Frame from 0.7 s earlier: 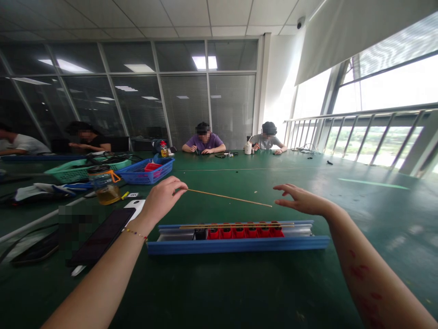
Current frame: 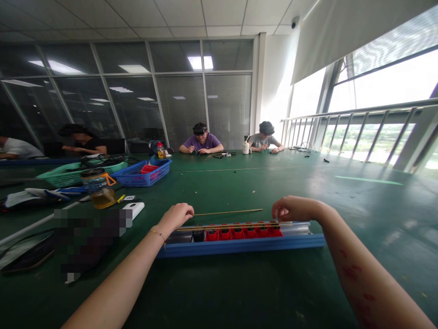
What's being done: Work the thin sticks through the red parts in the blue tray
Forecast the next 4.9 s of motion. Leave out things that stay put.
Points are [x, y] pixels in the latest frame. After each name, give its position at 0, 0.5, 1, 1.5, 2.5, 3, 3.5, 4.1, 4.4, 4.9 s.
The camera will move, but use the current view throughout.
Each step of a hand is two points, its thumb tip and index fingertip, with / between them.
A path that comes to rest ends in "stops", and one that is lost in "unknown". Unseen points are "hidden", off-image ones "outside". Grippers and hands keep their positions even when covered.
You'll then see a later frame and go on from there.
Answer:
thin brass-colored stick: [226, 212] [227, 214] [228, 215] [229, 216] [230, 216] [230, 215] [229, 215] [228, 217] [227, 217] [231, 203]
thin brass-colored stick: [237, 225] [235, 224] [237, 204] [232, 213] [231, 215] [231, 215] [229, 215] [228, 217] [228, 217] [231, 203]
thin brass-colored stick: [228, 228] [228, 228] [228, 228] [228, 228] [229, 228] [240, 211] [229, 215] [228, 217] [227, 217] [231, 203]
left hand: [182, 210]/[183, 211] [182, 213]/[184, 214] [182, 213]/[184, 213] [187, 210]/[184, 214] [183, 214]/[185, 214] [183, 213]/[185, 213] [188, 214]/[184, 214] [182, 213]/[185, 213] [179, 214]/[185, 214] [184, 201]/[187, 202]
right hand: [272, 215]/[265, 215] [270, 214]/[264, 215] [274, 191]/[264, 189] [261, 205]/[255, 204] [278, 226]/[268, 217] [281, 198]/[276, 201] [255, 205]/[251, 207] [255, 209]/[247, 208] [255, 211]/[248, 210] [254, 199]/[252, 200]

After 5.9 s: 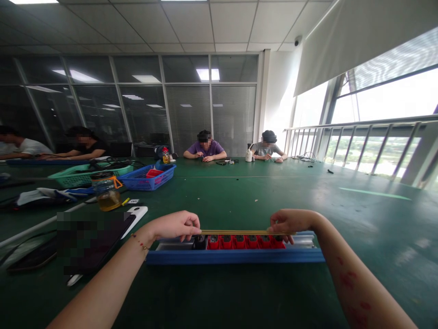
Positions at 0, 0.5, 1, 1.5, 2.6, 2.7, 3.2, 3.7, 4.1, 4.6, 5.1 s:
thin brass-colored stick: [235, 231] [235, 233] [236, 233] [238, 233] [240, 233] [240, 230] [224, 208] [230, 220] [232, 224] stops
thin brass-colored stick: [235, 232] [235, 234] [236, 234] [238, 234] [237, 234] [237, 234] [237, 234] [235, 234] [235, 231] [242, 216] [233, 224]
left hand: [192, 225]/[189, 228] [192, 228]/[190, 227] [193, 228]/[193, 228] [193, 227]/[194, 229] [199, 225]/[197, 227] [200, 221]/[197, 224] [177, 200]/[175, 202] [191, 218]/[191, 220] [190, 220]/[193, 221] [190, 218]/[192, 218] [197, 218]/[193, 219]
right hand: [261, 226]/[266, 229] [259, 226]/[261, 225] [259, 228]/[263, 229] [259, 228]/[263, 230] [261, 230]/[260, 228] [261, 229]/[261, 228] [264, 232]/[264, 227] [266, 233]/[268, 228] [265, 221]/[268, 222] [273, 211]/[277, 214] [252, 218]/[250, 216]

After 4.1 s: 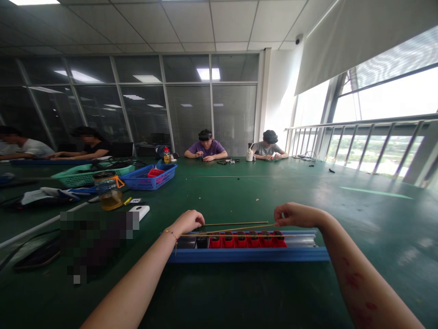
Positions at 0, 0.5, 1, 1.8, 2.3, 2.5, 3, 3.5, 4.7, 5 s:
thin brass-colored stick: [234, 223] [233, 223] [234, 225] [237, 224] [236, 223] [236, 223] [236, 223] [233, 223] [233, 222] [235, 210]
thin brass-colored stick: [237, 229] [244, 215] [235, 223] [237, 224] [236, 223] [236, 223] [236, 223] [233, 223] [233, 223] [235, 211]
thin brass-colored stick: [231, 236] [231, 236] [231, 236] [231, 236] [231, 234] [232, 230] [245, 221] [233, 223] [233, 223] [235, 211]
left hand: [192, 219]/[195, 220] [192, 216]/[194, 216] [199, 217]/[195, 218] [194, 219]/[196, 220] [193, 218]/[196, 219] [193, 218]/[196, 219] [195, 215]/[196, 217] [195, 220]/[195, 219] [191, 218]/[195, 219] [195, 207]/[199, 208]
right hand: [267, 220]/[270, 221] [275, 210]/[279, 213] [254, 217]/[251, 215] [266, 221]/[263, 219] [269, 230]/[267, 225] [270, 218]/[270, 219] [278, 214]/[277, 217] [256, 216]/[253, 218] [258, 220]/[252, 217] [258, 208]/[254, 209]

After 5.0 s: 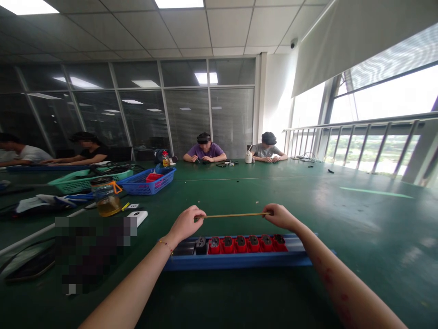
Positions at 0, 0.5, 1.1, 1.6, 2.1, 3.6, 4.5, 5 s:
thin brass-colored stick: [234, 215] [235, 214] [235, 231] [236, 237] [236, 238] [236, 221] [233, 229] [235, 230]
thin brass-colored stick: [234, 215] [235, 214] [235, 231] [236, 237] [236, 238] [237, 238] [236, 239] [242, 217]
thin brass-colored stick: [234, 215] [235, 214] [236, 231] [236, 238] [234, 240] stops
left hand: [193, 212]/[197, 213] [197, 211]/[200, 209] [191, 224]/[182, 234] [189, 231]/[183, 235] [189, 235]/[184, 236] [182, 206]/[184, 205] [190, 224]/[191, 223] [190, 226]/[190, 225]
right hand: [257, 211]/[254, 213] [257, 207]/[257, 211] [265, 223]/[275, 229] [264, 231]/[271, 232] [266, 234]/[272, 233] [270, 234]/[262, 216] [260, 230]/[254, 233] [269, 212]/[267, 214]

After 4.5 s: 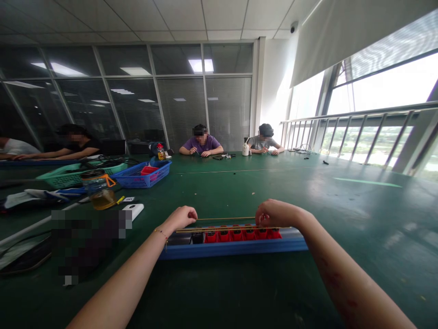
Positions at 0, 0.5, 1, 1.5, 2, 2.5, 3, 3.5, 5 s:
thin brass-colored stick: [229, 218] [231, 219] [229, 220] [224, 220] [232, 219] [233, 219] [234, 219] [229, 220] [229, 203]
thin brass-colored stick: [231, 228] [237, 206] [229, 218] [225, 219] [232, 219] [234, 219] [234, 219] [230, 220] [229, 206]
thin brass-colored stick: [227, 229] [227, 229] [227, 229] [227, 229] [227, 229] [229, 222] [240, 216] [230, 220] [229, 206]
left hand: [186, 214]/[187, 214] [185, 216]/[186, 216] [187, 214]/[186, 216] [186, 217]/[186, 217] [185, 216]/[186, 216] [187, 216]/[187, 216] [187, 216]/[187, 216] [189, 217]/[187, 216] [188, 205]/[189, 200]
right hand: [254, 218]/[248, 221] [264, 200]/[262, 203] [252, 210]/[247, 211] [248, 214]/[236, 217] [264, 223]/[261, 215] [270, 210]/[262, 211] [281, 202]/[272, 203] [256, 211]/[252, 213] [254, 201]/[252, 202]

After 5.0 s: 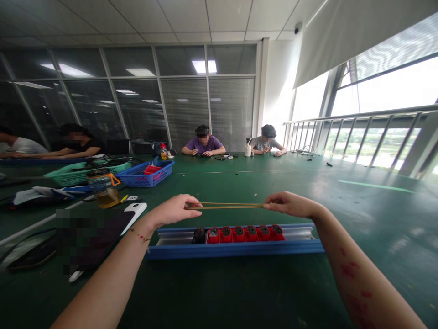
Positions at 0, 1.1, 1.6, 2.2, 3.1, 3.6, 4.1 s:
thin brass-colored stick: [233, 204] [235, 222] [233, 228] [234, 227] [238, 226] [237, 215] [226, 205]
thin brass-colored stick: [233, 207] [235, 223] [233, 228] [234, 228] [239, 228] stops
thin brass-colored stick: [233, 207] [235, 223] [233, 229] [234, 230] [230, 230] stops
left hand: [192, 205]/[193, 200] [191, 216]/[187, 218] [190, 224]/[183, 224] [190, 223]/[185, 225] [190, 221]/[191, 222] [188, 200]/[187, 201] [185, 199]/[184, 201]
right hand: [258, 202]/[256, 204] [259, 213]/[264, 217] [256, 220]/[257, 218] [256, 220]/[256, 220] [264, 221]/[261, 211] [264, 205]/[262, 198] [261, 215]/[257, 212]

